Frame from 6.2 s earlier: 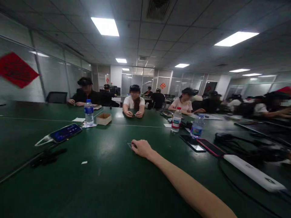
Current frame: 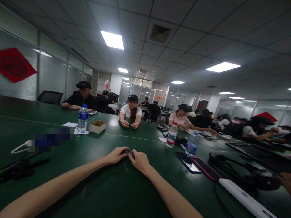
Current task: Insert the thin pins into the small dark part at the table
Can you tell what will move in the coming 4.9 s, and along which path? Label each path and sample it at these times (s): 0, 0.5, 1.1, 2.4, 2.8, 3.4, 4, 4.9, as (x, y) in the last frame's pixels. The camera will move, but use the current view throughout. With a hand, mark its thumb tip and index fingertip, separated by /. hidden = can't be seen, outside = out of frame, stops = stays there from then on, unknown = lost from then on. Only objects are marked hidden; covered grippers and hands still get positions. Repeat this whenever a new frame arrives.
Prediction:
left hand: (128, 154)/(130, 150) (127, 155)/(124, 154) (126, 156)/(125, 157) (126, 157)/(123, 159) (126, 159)/(127, 153) (124, 152)/(124, 150) (125, 154)/(127, 151) (125, 156)/(126, 153)

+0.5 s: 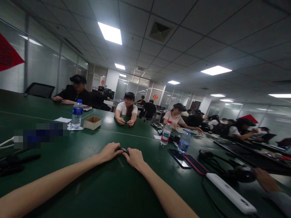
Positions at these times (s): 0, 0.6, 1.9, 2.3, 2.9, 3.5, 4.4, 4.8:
right hand: (123, 153)/(127, 154) (125, 151)/(127, 151) (125, 152)/(127, 151) (125, 152)/(126, 150) (127, 148)/(129, 152) (126, 150)/(129, 154) stops

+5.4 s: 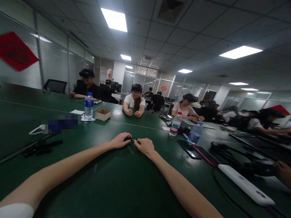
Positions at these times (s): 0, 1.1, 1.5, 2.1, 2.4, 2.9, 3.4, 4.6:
left hand: (131, 141)/(132, 139) (128, 136)/(128, 133) (129, 139)/(131, 134) (129, 141)/(130, 137) (129, 139)/(129, 137) (129, 137)/(131, 135) (130, 139)/(131, 137) (130, 138)/(132, 137)

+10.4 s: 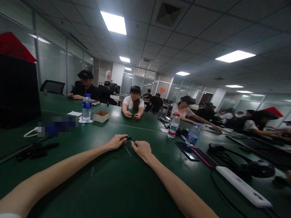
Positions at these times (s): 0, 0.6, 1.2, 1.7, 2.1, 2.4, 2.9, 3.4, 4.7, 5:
left hand: (127, 139)/(129, 137) (129, 141)/(133, 138) (128, 141)/(129, 140) (128, 143)/(126, 143) (129, 142)/(131, 138) (129, 142)/(130, 139) (128, 141)/(130, 139) (128, 143)/(131, 140) (126, 135)/(126, 132) (126, 133)/(124, 133)
right hand: (132, 142)/(136, 146) (131, 142)/(135, 140) (131, 143)/(134, 145) (131, 145)/(135, 147) (132, 143)/(134, 145) (132, 142)/(133, 142) (133, 141)/(134, 141) (131, 143)/(134, 143) stops

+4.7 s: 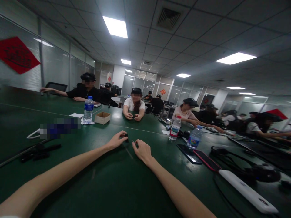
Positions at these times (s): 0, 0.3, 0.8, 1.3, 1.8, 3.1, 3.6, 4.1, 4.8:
left hand: (127, 137)/(127, 135) (127, 136)/(125, 136) (128, 140)/(129, 137) (129, 142)/(130, 140) (129, 142)/(131, 140) (128, 141)/(130, 140) (129, 141)/(128, 140) stops

